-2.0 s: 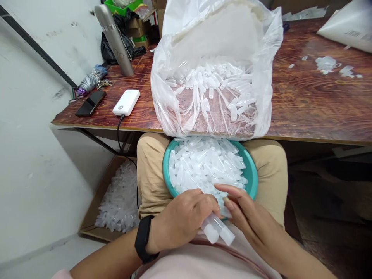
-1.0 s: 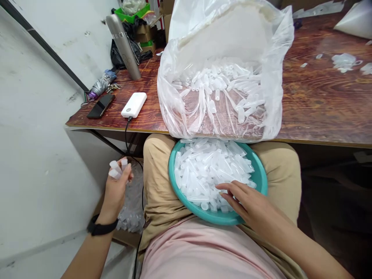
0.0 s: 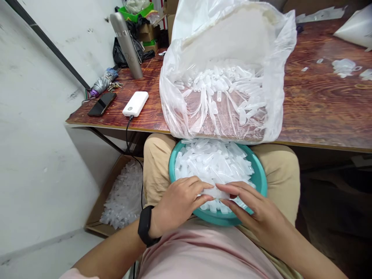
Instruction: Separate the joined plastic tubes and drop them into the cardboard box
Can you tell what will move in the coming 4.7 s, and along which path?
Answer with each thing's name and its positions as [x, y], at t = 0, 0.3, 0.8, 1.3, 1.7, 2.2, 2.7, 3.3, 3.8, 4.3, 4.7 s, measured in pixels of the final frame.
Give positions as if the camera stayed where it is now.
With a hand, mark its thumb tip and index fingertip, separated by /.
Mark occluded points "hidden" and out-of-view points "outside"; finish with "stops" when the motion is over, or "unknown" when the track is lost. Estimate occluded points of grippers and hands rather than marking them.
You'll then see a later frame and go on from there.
bunch of translucent plastic tubes: [214, 193] [213, 199] [210, 204] [217, 203] [213, 202] [215, 206] [207, 189] [200, 173] [192, 177] [196, 181] [196, 187]
left hand: [213, 197]/[213, 189] [216, 205]/[215, 194] [224, 212]/[222, 205] [216, 208]/[217, 203] [211, 207]/[215, 202] [216, 211]/[216, 203] [196, 183]/[202, 181] [202, 176]/[203, 171] [200, 171]/[198, 172] [201, 177]/[199, 175] [206, 185]/[202, 182]
right hand: [226, 199]/[214, 186] [229, 202]/[219, 190] [228, 205]/[219, 196] [227, 205]/[219, 193] [227, 209]/[217, 190] [226, 207]/[217, 190] [224, 193]/[218, 183] [215, 186]/[206, 182] [220, 185]/[216, 176] [220, 193]/[215, 183] [223, 194]/[220, 177]

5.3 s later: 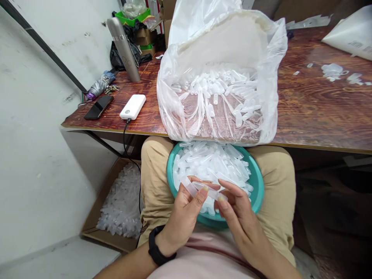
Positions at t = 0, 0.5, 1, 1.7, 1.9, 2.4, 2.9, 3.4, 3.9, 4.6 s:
bunch of translucent plastic tubes: [196, 189] [196, 189] [186, 172] [205, 190] [205, 199] [209, 207] [206, 208] [201, 200] [202, 204] [191, 188]
left hand: [205, 188]/[204, 186] [204, 186]/[203, 185] [200, 180]/[202, 178] [213, 197]/[214, 187] [209, 201]/[214, 193] [199, 202]/[213, 197] [202, 207]/[213, 202] [192, 203]/[201, 195] [196, 202]/[200, 198] [205, 194]/[200, 188]
right hand: [222, 201]/[217, 178] [224, 198]/[217, 178] [222, 196]/[215, 188] [227, 194]/[219, 183] [229, 203]/[218, 191] [224, 207]/[214, 186] [223, 211]/[215, 190] [217, 197]/[207, 192] [213, 197]/[202, 196] [205, 194]/[200, 194]

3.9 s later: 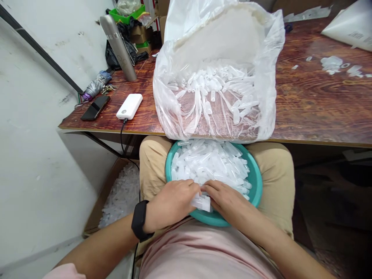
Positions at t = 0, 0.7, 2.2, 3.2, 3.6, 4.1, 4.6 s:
bunch of translucent plastic tubes: [201, 202] [188, 187] [203, 220] [205, 212] [199, 211] [200, 214] [205, 228]
left hand: [195, 201]/[199, 197] [202, 193]/[198, 186] [199, 209]/[208, 204] [205, 205]/[208, 200] [206, 212]/[205, 205] [205, 214]/[206, 206] [205, 217]/[211, 210]
right hand: [212, 196]/[200, 195] [204, 193]/[199, 192] [219, 213]/[211, 197] [214, 193]/[204, 179] [224, 213]/[211, 205] [228, 215]/[219, 203] [222, 219]/[212, 195]

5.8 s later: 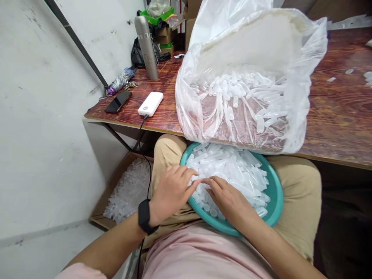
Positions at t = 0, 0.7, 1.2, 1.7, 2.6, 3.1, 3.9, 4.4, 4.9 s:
bunch of translucent plastic tubes: hidden hidden [212, 188] [210, 184] [216, 194] [218, 196] [216, 196] [217, 196] [219, 198]
left hand: [199, 181]/[196, 177] [202, 190]/[203, 187] [217, 184]/[214, 171] [209, 178]/[204, 166] [216, 193]/[212, 179] [214, 192]/[213, 183] [215, 194]/[213, 184] [213, 190]/[211, 182] [220, 196]/[216, 182]
right hand: [211, 190]/[201, 184] [217, 198]/[211, 187] [217, 199]/[216, 180] [224, 196]/[219, 185] [229, 203]/[225, 189] [229, 209]/[226, 190] [230, 201]/[222, 183] [230, 206]/[225, 184] [233, 193]/[219, 183]

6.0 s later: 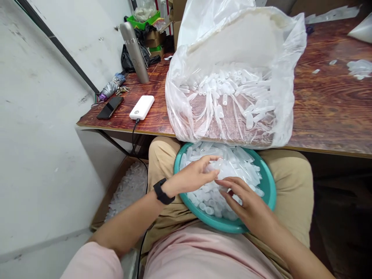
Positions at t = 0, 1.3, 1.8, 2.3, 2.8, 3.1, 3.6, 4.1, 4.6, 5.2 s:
bunch of translucent plastic tubes: [209, 167] [208, 191] [196, 161] [198, 167] [201, 174] [196, 175] [206, 186] [206, 187] [206, 187] [200, 153]
left hand: [221, 169]/[222, 161] [204, 185]/[200, 181] [202, 163]/[202, 162] [208, 165]/[208, 161] [213, 172]/[211, 167] [207, 168]/[199, 170] [208, 180]/[202, 180] [209, 183]/[203, 180] [212, 183]/[203, 180] [211, 155]/[208, 150]
right hand: [219, 191]/[210, 184] [225, 196]/[218, 179] [212, 194]/[208, 180] [214, 194]/[205, 185] [221, 188]/[218, 175] [226, 189]/[218, 176] [224, 198]/[222, 180] [227, 195]/[219, 175] [226, 188]/[217, 179] [215, 200]/[206, 185]

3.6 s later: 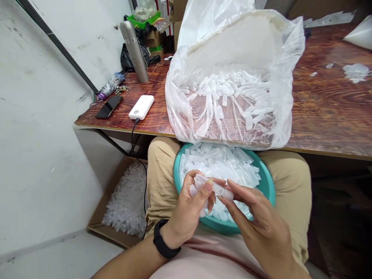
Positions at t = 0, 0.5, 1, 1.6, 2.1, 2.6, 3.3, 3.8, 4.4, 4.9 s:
bunch of translucent plastic tubes: [206, 187] [207, 188] [207, 188] [201, 154] [213, 156] [203, 188] [214, 205] [214, 210] [202, 156] [204, 165]
left hand: [209, 181]/[203, 180] [210, 184]/[203, 181] [212, 184]/[204, 180] [212, 155]/[208, 151] [215, 160]/[212, 154] [215, 196]/[211, 187] [220, 207]/[219, 200] [217, 211]/[214, 205] [198, 159]/[199, 157] [216, 173]/[211, 166]
right hand: [225, 199]/[223, 181] [227, 196]/[220, 176] [226, 189]/[217, 179] [215, 201]/[206, 185] [217, 204]/[201, 197] [226, 192]/[222, 183] [229, 209]/[220, 187] [224, 204]/[214, 191] [212, 203]/[200, 200] [225, 189]/[218, 182]

